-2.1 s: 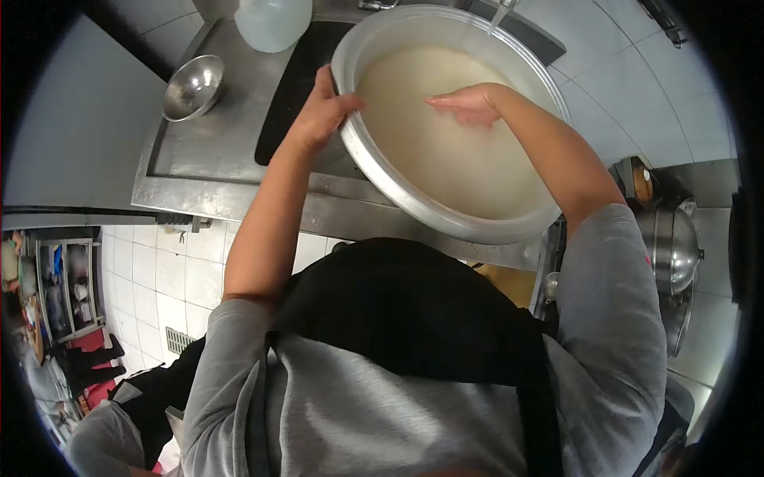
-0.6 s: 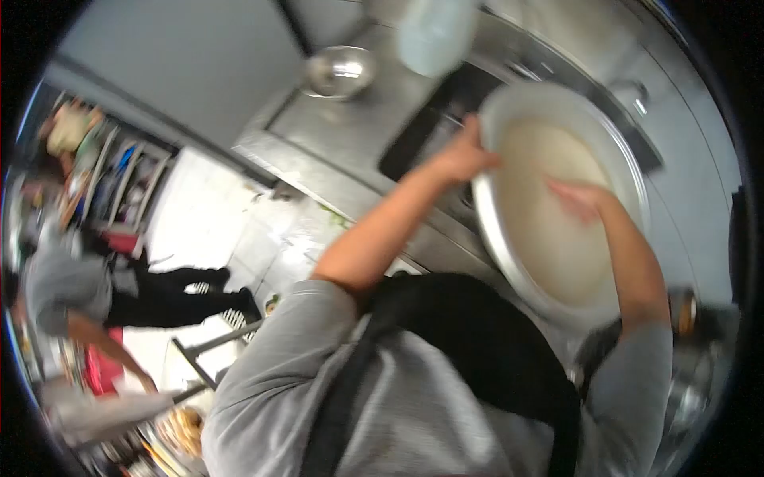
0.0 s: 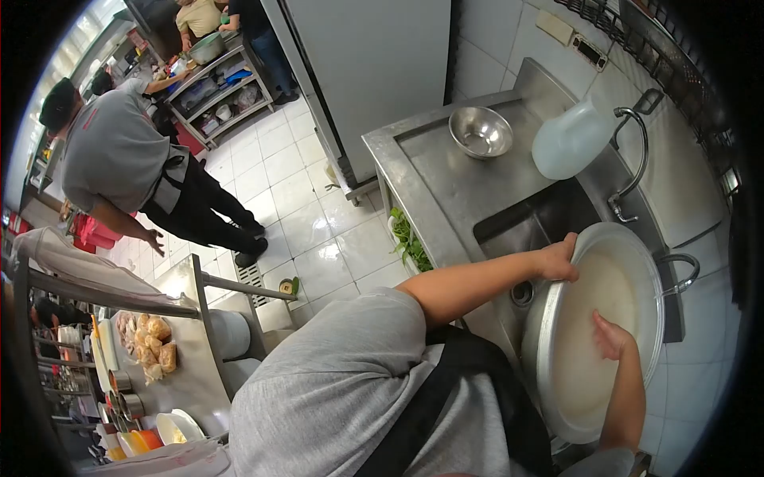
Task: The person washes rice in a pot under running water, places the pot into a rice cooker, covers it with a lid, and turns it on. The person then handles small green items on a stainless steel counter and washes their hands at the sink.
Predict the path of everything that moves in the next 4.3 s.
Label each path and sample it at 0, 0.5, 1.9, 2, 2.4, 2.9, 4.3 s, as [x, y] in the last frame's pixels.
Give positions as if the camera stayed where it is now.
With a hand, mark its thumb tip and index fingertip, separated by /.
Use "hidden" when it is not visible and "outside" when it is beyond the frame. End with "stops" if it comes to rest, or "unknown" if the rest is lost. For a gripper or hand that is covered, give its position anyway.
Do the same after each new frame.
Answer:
left hand: [574, 279]/[573, 238] [575, 278]/[574, 242] [574, 278]/[576, 247] [574, 278]/[576, 246] [574, 278]/[575, 246] [575, 277]/[571, 231] [574, 284]/[577, 255]
right hand: [598, 313]/[590, 324] [598, 314]/[591, 321] [596, 314]/[590, 327] [596, 315]/[590, 325] [595, 315]/[590, 327] [597, 315]/[593, 323] [650, 394]/[644, 380]

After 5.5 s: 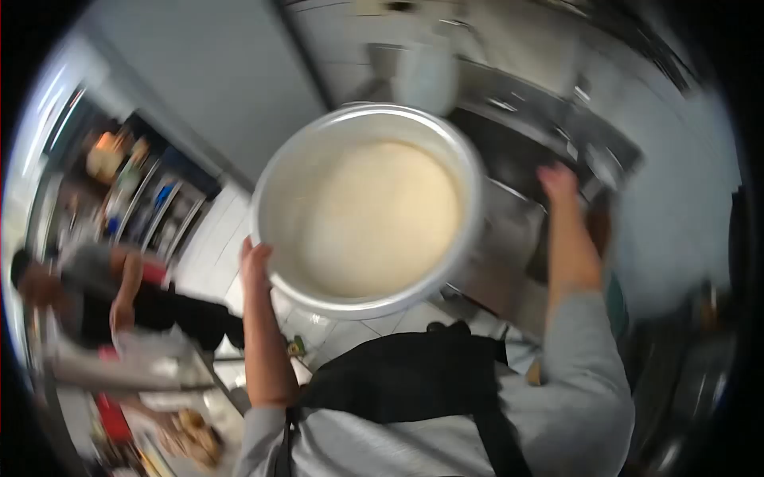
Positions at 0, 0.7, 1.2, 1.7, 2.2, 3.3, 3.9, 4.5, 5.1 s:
large metal rice cooker pot: [368, 211] [345, 221] [341, 217] [265, 244] [199, 254] [136, 227] [129, 204] [129, 189] [115, 207]
left hand: [266, 249]/[264, 235] [259, 254]/[253, 242] [257, 253]/[250, 243] [205, 271]/[202, 261] [161, 293]/[159, 287] [116, 258]/[116, 258] [113, 231]/[112, 229] [117, 209]/[117, 207] [104, 228]/[104, 227]
right hand: [541, 165]/[543, 164] [581, 133]/[572, 135] [450, 142]/[440, 146] [359, 189]/[357, 177] [249, 191]/[247, 182] [160, 183]/[160, 181] [148, 173]/[149, 171] [143, 163]/[145, 159] [127, 183]/[129, 180]

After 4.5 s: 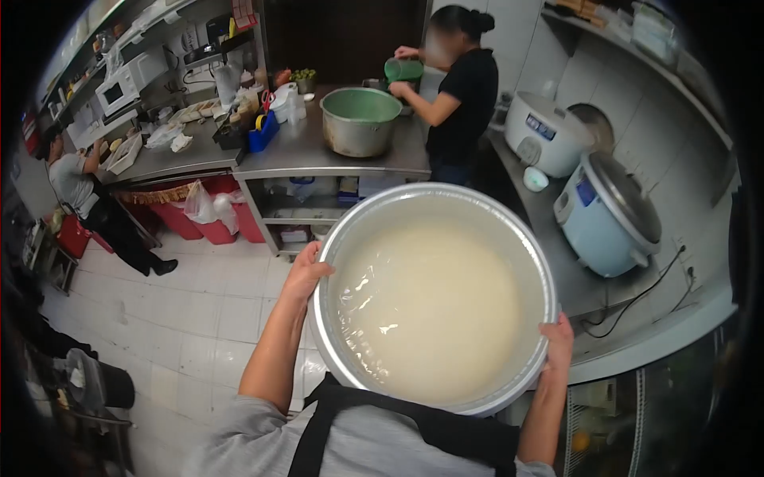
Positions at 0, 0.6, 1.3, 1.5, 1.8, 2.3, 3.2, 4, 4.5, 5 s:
large metal rice cooker pot: [434, 299] [316, 215] [255, 174] [256, 161] [257, 156] [261, 150] [261, 146] [259, 148] [264, 158] [265, 158]
left hand: [330, 269]/[331, 250] [237, 209]/[239, 196] [188, 189]/[189, 183] [190, 179]/[191, 173] [194, 172]/[196, 167] [206, 158]/[207, 158] [204, 164]/[208, 166] [209, 172]/[208, 171] stops
right hand: [543, 325]/[545, 307] [422, 228]/[424, 215] [321, 160]/[326, 154] [316, 145]/[321, 140] [313, 142]/[318, 137] [319, 132]/[323, 134] [319, 128]/[324, 126] [320, 128]/[325, 126] [341, 122]/[340, 131] [366, 111]/[369, 123]

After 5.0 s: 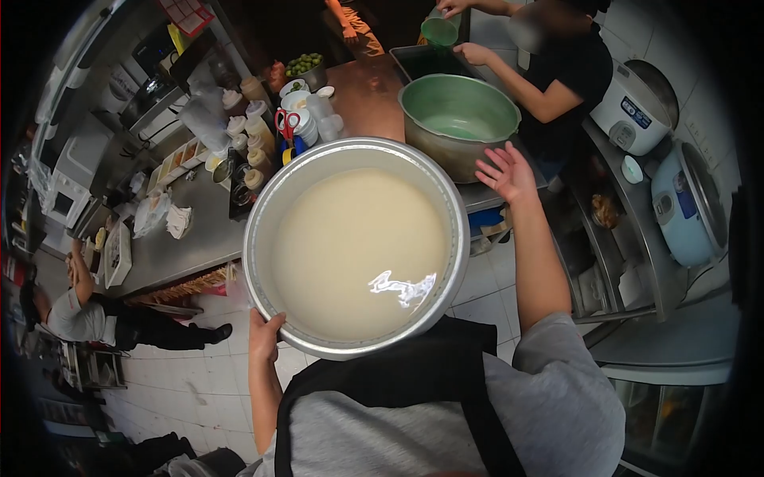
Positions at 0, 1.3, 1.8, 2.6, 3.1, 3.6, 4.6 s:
large metal rice cooker pot: [356, 247] [350, 249] [358, 245] [342, 246] [336, 253] stops
right hand: [505, 142]/[495, 150] [459, 185]/[468, 177] [477, 141]/[471, 129] [437, 196]/[444, 177] [438, 191]/[440, 181] [442, 186]/[441, 180] [443, 186]/[441, 182]

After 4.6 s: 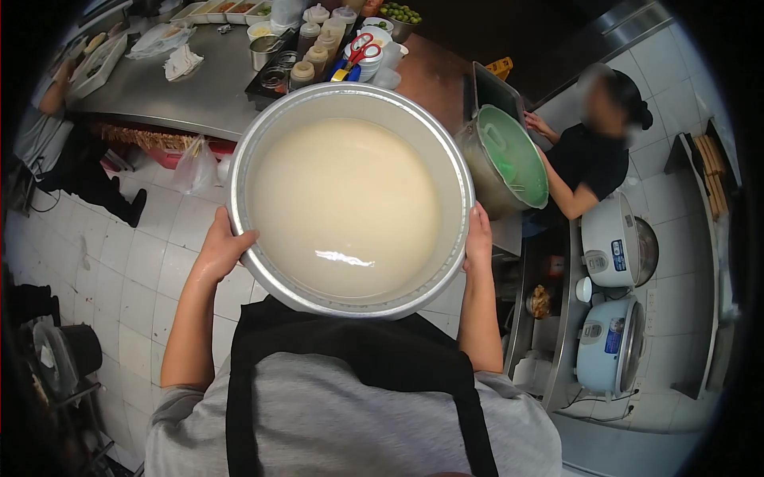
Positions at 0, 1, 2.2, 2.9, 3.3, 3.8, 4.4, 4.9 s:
large metal rice cooker pot: [351, 199] [351, 201] [351, 200] [354, 200] [359, 202] [360, 204] [367, 204] [369, 201]

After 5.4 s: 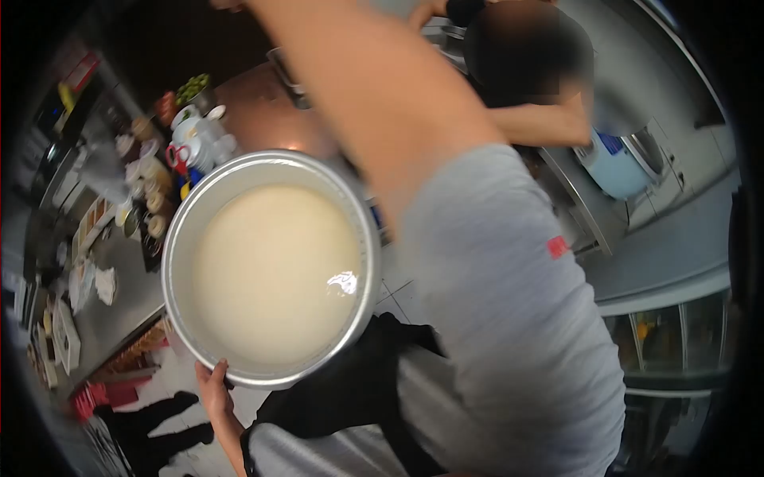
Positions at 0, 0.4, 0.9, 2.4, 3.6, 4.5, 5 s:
large metal rice cooker pot: [259, 274] [260, 274] [257, 278] [367, 148] [561, 24] [548, 27] [542, 31]

